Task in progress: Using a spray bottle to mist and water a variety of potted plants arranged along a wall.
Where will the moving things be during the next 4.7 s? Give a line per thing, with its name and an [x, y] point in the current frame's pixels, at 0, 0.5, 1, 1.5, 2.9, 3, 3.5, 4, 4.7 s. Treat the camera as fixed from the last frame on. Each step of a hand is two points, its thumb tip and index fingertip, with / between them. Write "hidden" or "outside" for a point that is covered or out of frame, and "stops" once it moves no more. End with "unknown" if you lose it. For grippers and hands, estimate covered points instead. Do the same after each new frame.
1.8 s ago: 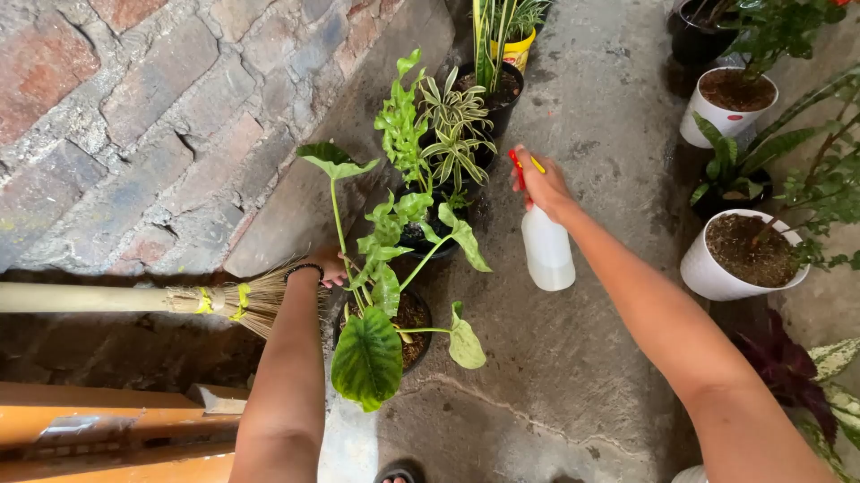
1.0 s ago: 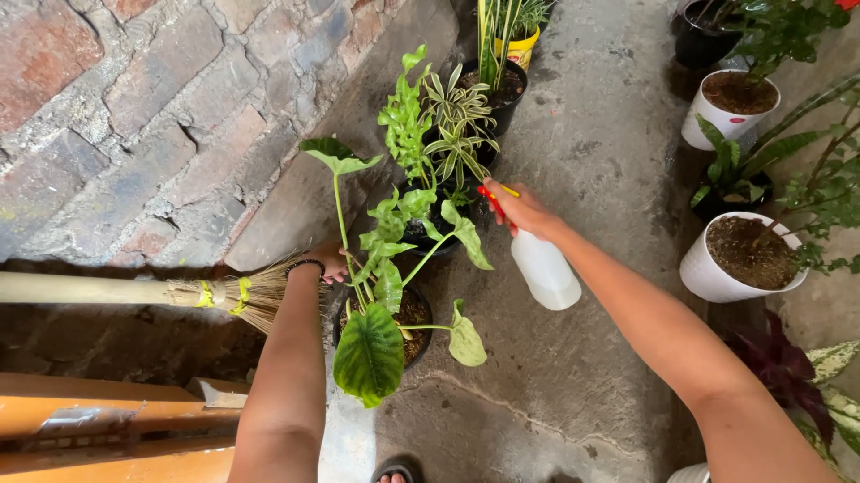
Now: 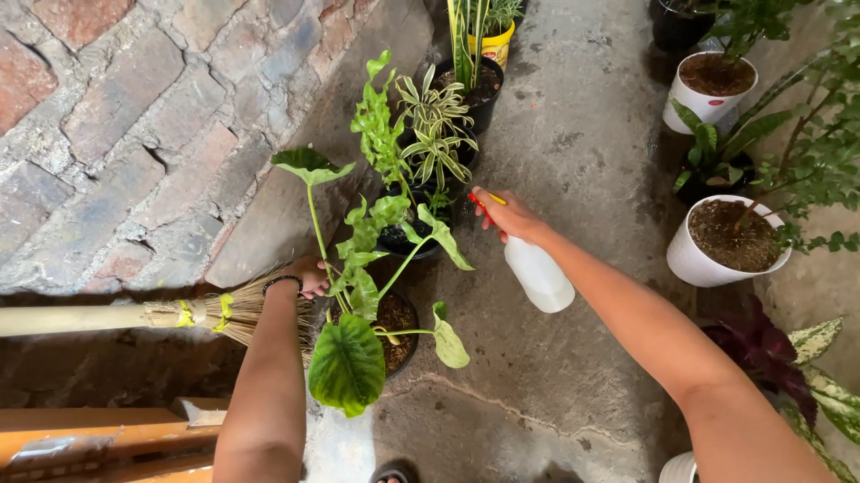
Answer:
white spray bottle with red and yellow trigger: [529, 260] [527, 269] [523, 274] [520, 246] [477, 210] [474, 209] [466, 193] [463, 196] [479, 202]
left hand: [329, 271]/[325, 269] [327, 273]/[322, 270] [313, 281]/[307, 281] [287, 296]/[287, 293] [283, 294]/[287, 290] [281, 294]/[286, 291] [279, 304]/[296, 292] [284, 296]/[304, 288] [298, 285]/[303, 283]
right hand: [473, 191]/[478, 216] [469, 202]/[474, 227] [459, 212]/[467, 236] [458, 174]/[463, 203] [432, 122]/[432, 157] [431, 118]/[427, 150] [438, 88]/[428, 131] [429, 88]/[423, 134] [442, 102]/[435, 135]

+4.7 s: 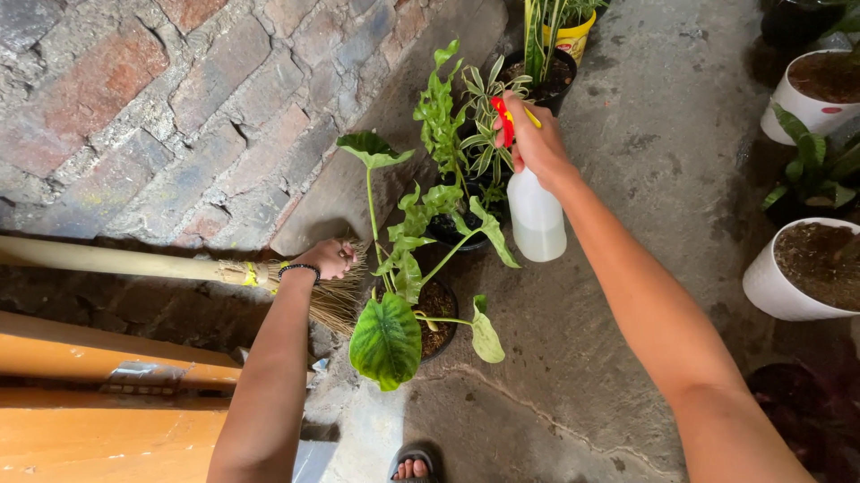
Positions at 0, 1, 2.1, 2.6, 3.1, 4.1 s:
white spray bottle with red and yellow trigger: [531, 200] [568, 219] stops
right hand: [505, 95]/[494, 129] [546, 129]/[535, 154] [545, 138]/[539, 168] [555, 135]/[547, 166] [551, 133]/[540, 159] [544, 139]/[535, 168]

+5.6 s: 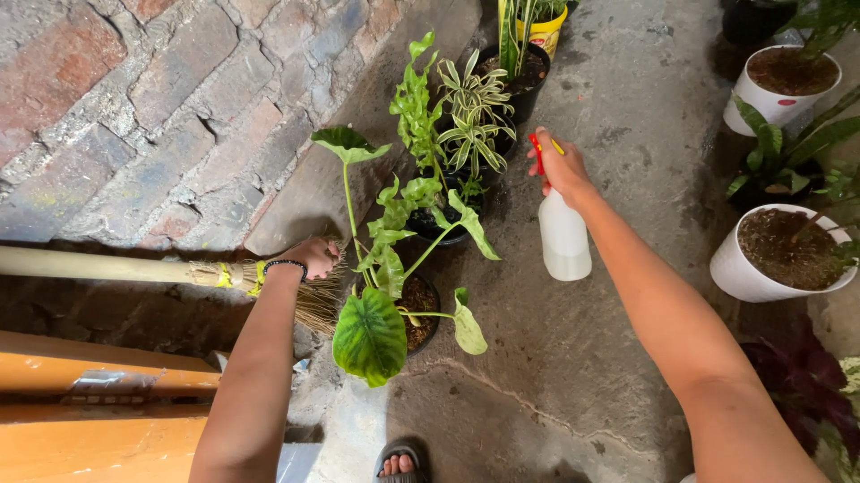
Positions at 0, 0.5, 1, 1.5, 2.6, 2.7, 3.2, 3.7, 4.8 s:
white spray bottle with red and yellow trigger: [560, 223] [563, 226] [546, 207] [522, 194] [518, 195] [518, 195] [521, 199] [530, 207] [551, 227]
right hand: [537, 132]/[528, 159] [541, 138]/[532, 163] [527, 119]/[516, 148] [502, 103]/[491, 129] [497, 103]/[487, 131] [496, 104]/[486, 131] [497, 108]/[488, 136] [507, 116]/[498, 143] [524, 141]/[518, 169]

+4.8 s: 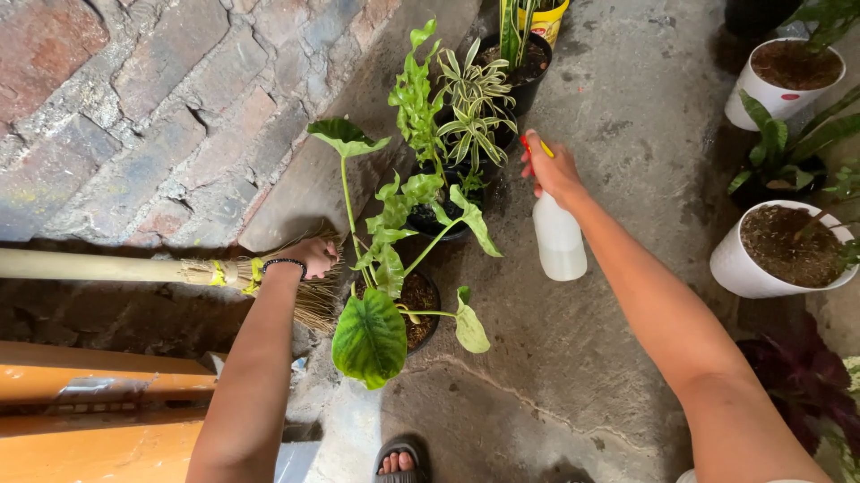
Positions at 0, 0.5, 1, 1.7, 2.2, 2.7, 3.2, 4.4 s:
white spray bottle with red and yellow trigger: [554, 224] [551, 224] [545, 221] [534, 232] [523, 226] [523, 222] [521, 226] [542, 212]
left hand: [336, 264]/[333, 255] [331, 262]/[329, 253] [332, 260]/[328, 254] [336, 259]/[333, 261] [334, 265]/[331, 261] [349, 255]/[348, 256] [357, 246]/[353, 254] [352, 248]/[350, 252]
right hand: [527, 135]/[521, 164] [520, 136]/[514, 168] [513, 131]/[506, 162] [506, 151]/[501, 177] [494, 150]/[491, 176] [495, 173]/[497, 171] [492, 179]/[492, 174] [522, 161]/[519, 163]

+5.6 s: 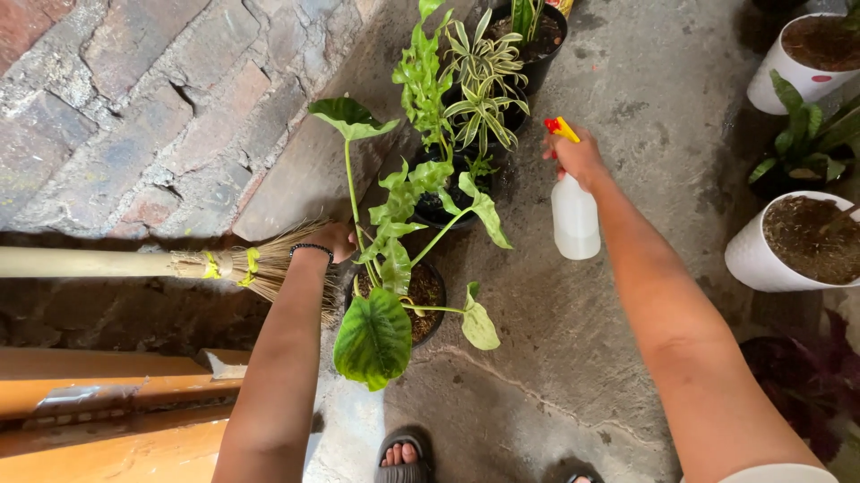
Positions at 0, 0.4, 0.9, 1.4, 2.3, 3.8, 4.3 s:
white spray bottle with red and yellow trigger: [572, 203] [575, 199] [580, 197] [558, 178] [577, 192] [570, 204] [563, 217]
right hand: [550, 145]/[544, 143] [558, 139]/[553, 138] [565, 138]/[558, 135] [543, 120]/[538, 120] [561, 129]/[555, 129] [549, 144]/[540, 142] [535, 158]/[524, 154]

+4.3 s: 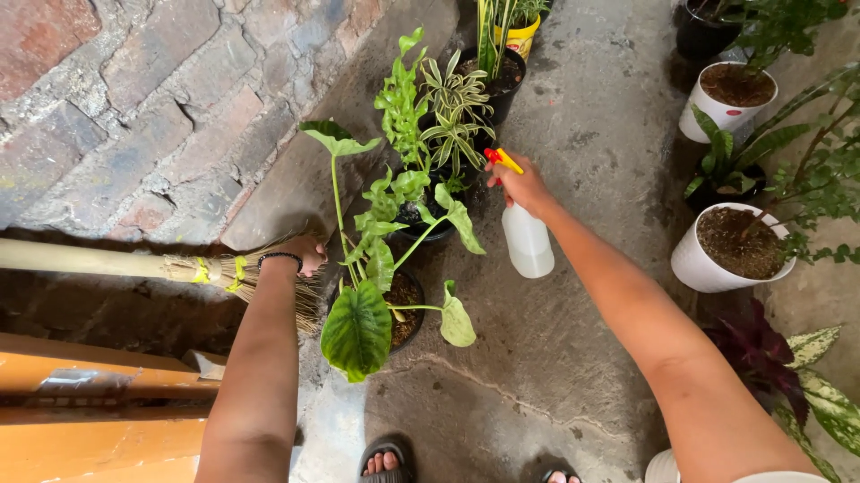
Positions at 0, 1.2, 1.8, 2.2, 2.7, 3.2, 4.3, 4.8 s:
white spray bottle with red and yellow trigger: [523, 225] [531, 229] [528, 235] [537, 222] [538, 231] [530, 235] [531, 276] [525, 290]
left hand: [322, 254]/[319, 258] [314, 251]/[313, 255] [319, 248]/[317, 249] [313, 251]/[314, 248] [313, 246]/[313, 242] [321, 239]/[316, 236] [329, 334]/[327, 337] [342, 329]/[340, 332]
right hand: [496, 174]/[487, 171] [502, 173]/[492, 169] [493, 186]/[488, 185] [508, 167]/[495, 159] [503, 181]/[494, 178] [495, 184]/[482, 181] [476, 241]/[469, 244] [474, 260]/[461, 260]

